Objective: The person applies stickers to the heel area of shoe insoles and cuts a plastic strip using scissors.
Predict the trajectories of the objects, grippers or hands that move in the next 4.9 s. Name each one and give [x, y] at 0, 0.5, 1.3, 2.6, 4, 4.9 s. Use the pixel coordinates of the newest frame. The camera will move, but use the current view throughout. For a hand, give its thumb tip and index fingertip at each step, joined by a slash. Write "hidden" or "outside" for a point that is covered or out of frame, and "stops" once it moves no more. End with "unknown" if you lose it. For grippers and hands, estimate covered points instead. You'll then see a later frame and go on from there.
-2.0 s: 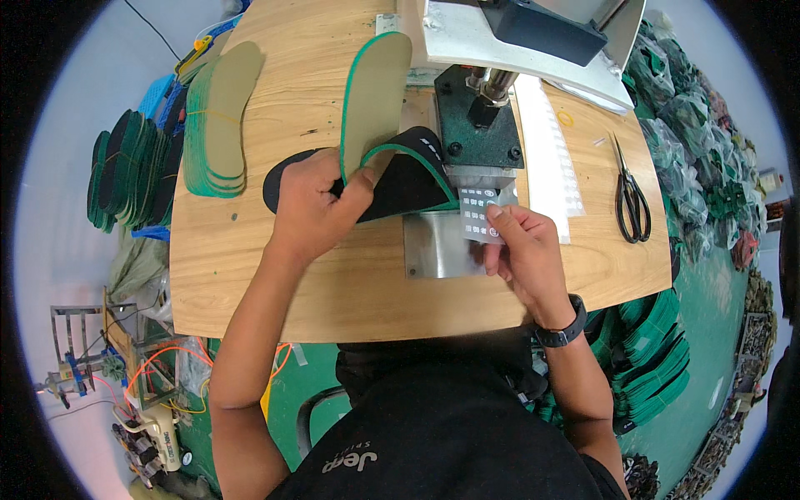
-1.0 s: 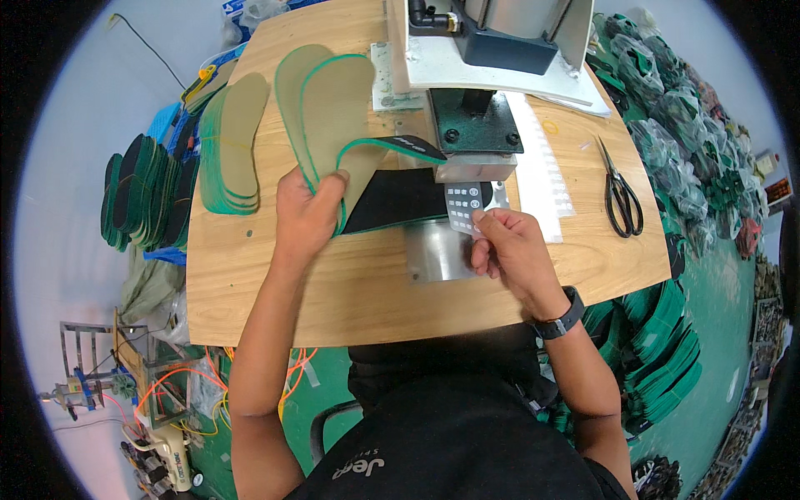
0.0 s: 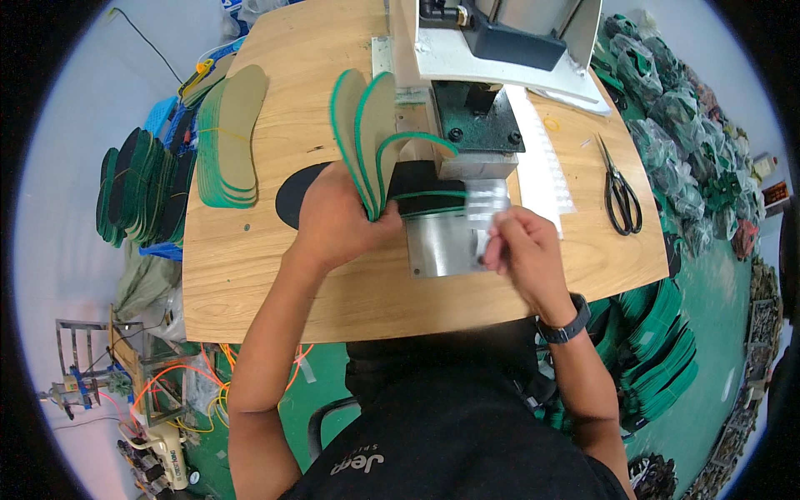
stack of black and green insoles: [375, 187] [364, 189] [391, 187] [367, 187] [384, 193] [360, 191]
short clear logo sticker sheet: [485, 210] [462, 199] [476, 200] [464, 195] [539, 207] [463, 196]
left hand: [390, 209]/[380, 177] [333, 170]/[336, 176] [402, 216]/[398, 152] [354, 178]/[351, 183] [391, 220]/[390, 165] [348, 184]/[341, 182]
right hand: [506, 214]/[496, 231] [478, 210]/[479, 231] [485, 207]/[479, 226] [478, 197]/[478, 215] [595, 213]/[592, 215] [465, 225]/[468, 215]

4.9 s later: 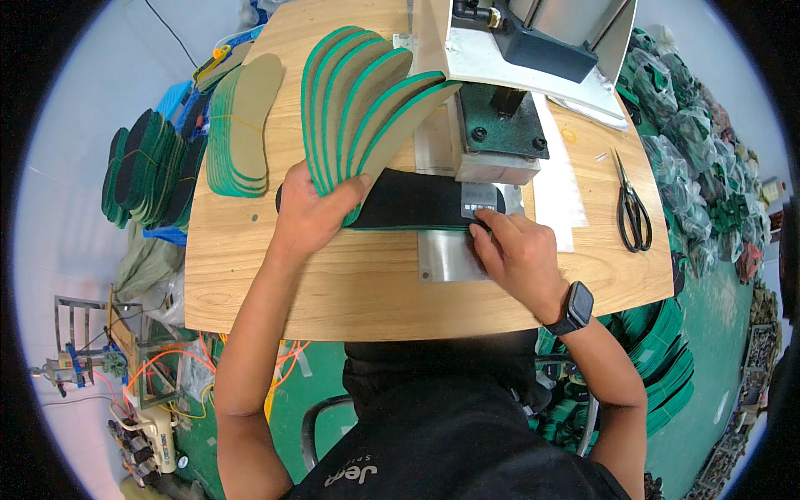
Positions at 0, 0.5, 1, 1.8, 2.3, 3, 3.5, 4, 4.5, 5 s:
stack of black and green insoles: [375, 187] [378, 184] [382, 182] [390, 181] stops
long clear plastic sticker strip: hidden hidden hidden [563, 168] [577, 160] [488, 331] [486, 321] [477, 334] [439, 278] [471, 320]
black scissors: [630, 205] [630, 205] [630, 205] [630, 205] [630, 205] [633, 204] [648, 279] [506, 359] [598, 328] [530, 283]
left hand: [364, 179]/[357, 178] [367, 175]/[359, 174] [367, 168]/[363, 171] [393, 185]/[382, 138] [467, 253]/[479, 241] [491, 304]/[507, 307] [476, 296]/[491, 292] [479, 301]/[490, 295] [442, 285]/[456, 284] [468, 320]/[478, 330]
right hand: [479, 230]/[483, 220] [486, 237]/[487, 216] [502, 259]/[502, 238] [548, 140]/[565, 144] [580, 150]/[582, 169] [631, 223]/[642, 212] [626, 297]/[631, 277] [483, 381]/[510, 370] [539, 354]/[597, 293] [495, 314]/[524, 260]

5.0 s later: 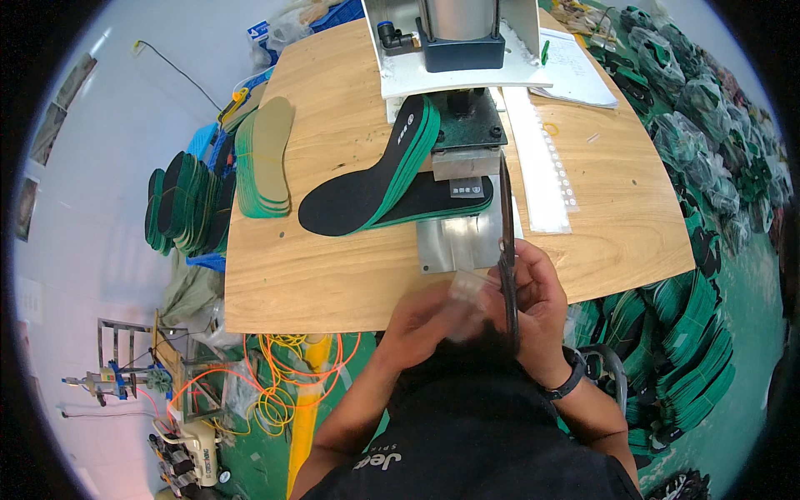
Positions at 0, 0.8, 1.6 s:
long clear plastic sticker strip: [465, 304] [463, 311] [473, 321]
black scissors: [508, 260] [530, 340] [529, 348]
left hand: [461, 303]/[474, 313] [464, 299]/[466, 305] [478, 309]/[476, 319]
right hand: [482, 294]/[505, 242] [524, 393]/[514, 322] [518, 393]/[514, 330]

